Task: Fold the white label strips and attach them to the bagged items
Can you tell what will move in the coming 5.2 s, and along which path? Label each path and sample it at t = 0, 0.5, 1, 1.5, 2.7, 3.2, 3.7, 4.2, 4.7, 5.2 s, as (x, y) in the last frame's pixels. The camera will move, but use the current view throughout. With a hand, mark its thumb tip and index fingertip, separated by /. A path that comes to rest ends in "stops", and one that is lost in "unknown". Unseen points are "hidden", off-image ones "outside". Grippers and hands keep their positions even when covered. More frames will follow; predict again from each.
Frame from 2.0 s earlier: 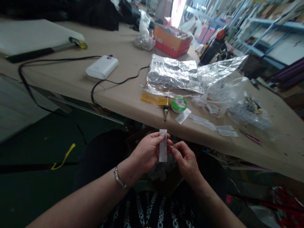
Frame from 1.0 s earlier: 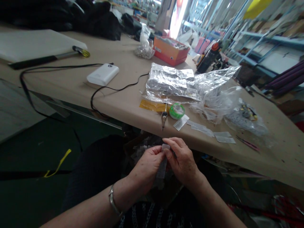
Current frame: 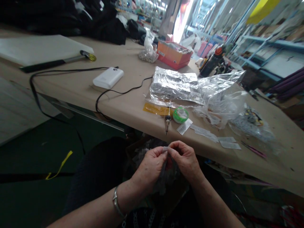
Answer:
white label strip: (164, 156) (165, 142) (165, 140) (165, 138) hidden hidden hidden hidden hidden hidden
white label strip: hidden hidden hidden hidden (183, 142) (180, 160) (177, 157) (181, 162) (187, 159) (187, 166)
white label strip: hidden hidden hidden hidden hidden (222, 130) (222, 130) (229, 139) (249, 140) (230, 163)
left hand: (173, 153)/(173, 159) (168, 143)/(169, 146) (165, 138)/(167, 141) (164, 136)/(167, 139) (183, 143)/(186, 147) (188, 151)/(185, 153) (180, 151)/(177, 156) (189, 155)/(186, 157) (195, 152)/(195, 153) (194, 153)/(195, 154)
right hand: (168, 150)/(169, 152) (168, 141)/(169, 144) (168, 139)/(168, 141) (169, 137)/(168, 139) (187, 151)/(182, 150) (197, 133)/(198, 124) (192, 141)/(191, 135) (202, 142)/(197, 142) (206, 147)/(201, 148) (193, 167)/(188, 169)

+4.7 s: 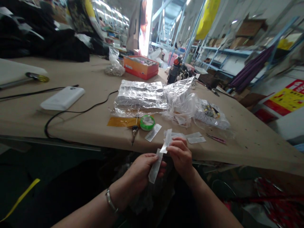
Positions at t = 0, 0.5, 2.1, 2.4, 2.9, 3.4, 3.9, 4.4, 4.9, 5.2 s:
white label strip: (155, 167) (154, 174) hidden (137, 190) (140, 183) (142, 178) (137, 190) (138, 197) (137, 188) (136, 187)
white label strip: (166, 141) (152, 165) hidden hidden hidden hidden hidden hidden hidden hidden
right hand: (170, 150)/(165, 151) (159, 173)/(154, 177) unknown

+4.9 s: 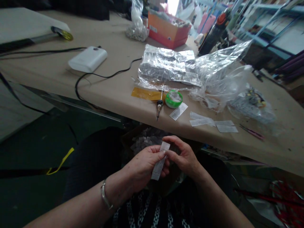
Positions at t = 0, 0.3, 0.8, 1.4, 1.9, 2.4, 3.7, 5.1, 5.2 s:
white label strip: (161, 161) (159, 159) (157, 157) (154, 136) (156, 128) (155, 125) hidden hidden hidden
white label strip: hidden hidden hidden hidden hidden hidden hidden (200, 126) (185, 138)
left hand: (171, 152)/(170, 157) (169, 151)/(169, 155) (165, 145)/(167, 150) (159, 136)/(161, 140) (154, 124)/(157, 128) (153, 122)/(156, 125) (151, 139)/(154, 140) (182, 135)/(184, 136) (183, 135)/(187, 135)
right hand: (166, 153)/(163, 141) (166, 151)/(162, 141) (166, 143)/(165, 141) (159, 134)/(159, 136) (160, 127)/(160, 128) (160, 124)/(159, 126) (179, 117)/(179, 116) (198, 134)/(195, 133) (189, 145)/(184, 145)

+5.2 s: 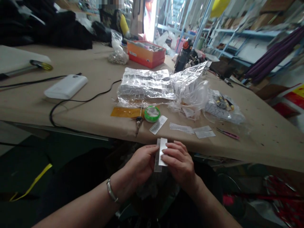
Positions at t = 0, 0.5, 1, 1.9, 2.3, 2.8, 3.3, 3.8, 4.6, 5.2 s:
white label strip: (158, 157) (159, 156) (159, 160) (152, 159) (150, 160) (152, 162) (151, 162) (155, 173) (154, 174) (151, 172)
white label strip: (163, 152) (158, 160) hidden hidden hidden hidden hidden hidden hidden hidden
left hand: (162, 149)/(166, 148) (163, 150)/(166, 150) (163, 155)/(164, 152) (160, 154)/(158, 158) (155, 152)/(155, 153) (159, 155)/(160, 155) (158, 154)/(160, 155) (161, 159)/(166, 165) (163, 165)/(163, 174) (158, 162)/(160, 169)
right hand: (167, 159)/(162, 159) (161, 164)/(156, 166) (199, 145)/(205, 133) (156, 168)/(150, 167) unknown

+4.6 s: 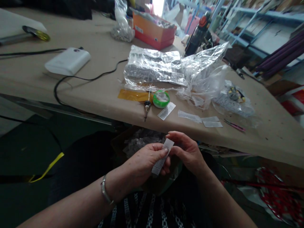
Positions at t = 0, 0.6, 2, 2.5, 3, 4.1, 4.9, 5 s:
white label strip: (163, 156) (159, 154) (143, 128) (143, 127) (144, 127) hidden hidden hidden
white label strip: hidden hidden hidden hidden hidden (164, 141) (168, 150) (168, 151)
white label strip: hidden hidden hidden hidden hidden (189, 114) (168, 144) (168, 146)
left hand: (172, 149)/(172, 157) (167, 146)/(169, 153) (140, 125)/(144, 128) (141, 124)/(144, 127) (141, 126)/(144, 129) (169, 132)/(170, 132) (175, 138)/(178, 138) (174, 138)/(177, 138)
right hand: (171, 149)/(169, 135) (169, 146)/(167, 133) (147, 126)/(145, 128) (147, 125)/(146, 127) (148, 128)/(148, 125) (180, 129)/(183, 116) (172, 148)/(168, 152) (171, 151)/(167, 154)

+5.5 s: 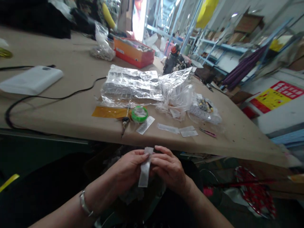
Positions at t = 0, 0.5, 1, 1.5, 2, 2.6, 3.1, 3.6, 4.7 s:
white label strip: (145, 167) (146, 168) (144, 172) (141, 168) (144, 180) (142, 182) (139, 178) (133, 177) (119, 149)
white label strip: (189, 132) (191, 136) (142, 165) (137, 172) hidden hidden hidden hidden hidden
left hand: (153, 155)/(156, 155) (154, 157)/(156, 157) (151, 157)/(154, 156) (148, 157)/(149, 158) (152, 164)/(155, 171) (153, 168)/(153, 174) (149, 164)/(151, 169) (143, 161)/(142, 171) (117, 147)/(121, 151)
right hand: (160, 165)/(155, 161) (190, 144)/(187, 139) (150, 172)/(143, 173) (145, 176)/(137, 177) (153, 173)/(146, 155) (148, 172)/(142, 161) (146, 166)/(142, 156) (143, 159)/(144, 159) (123, 146)/(124, 149)

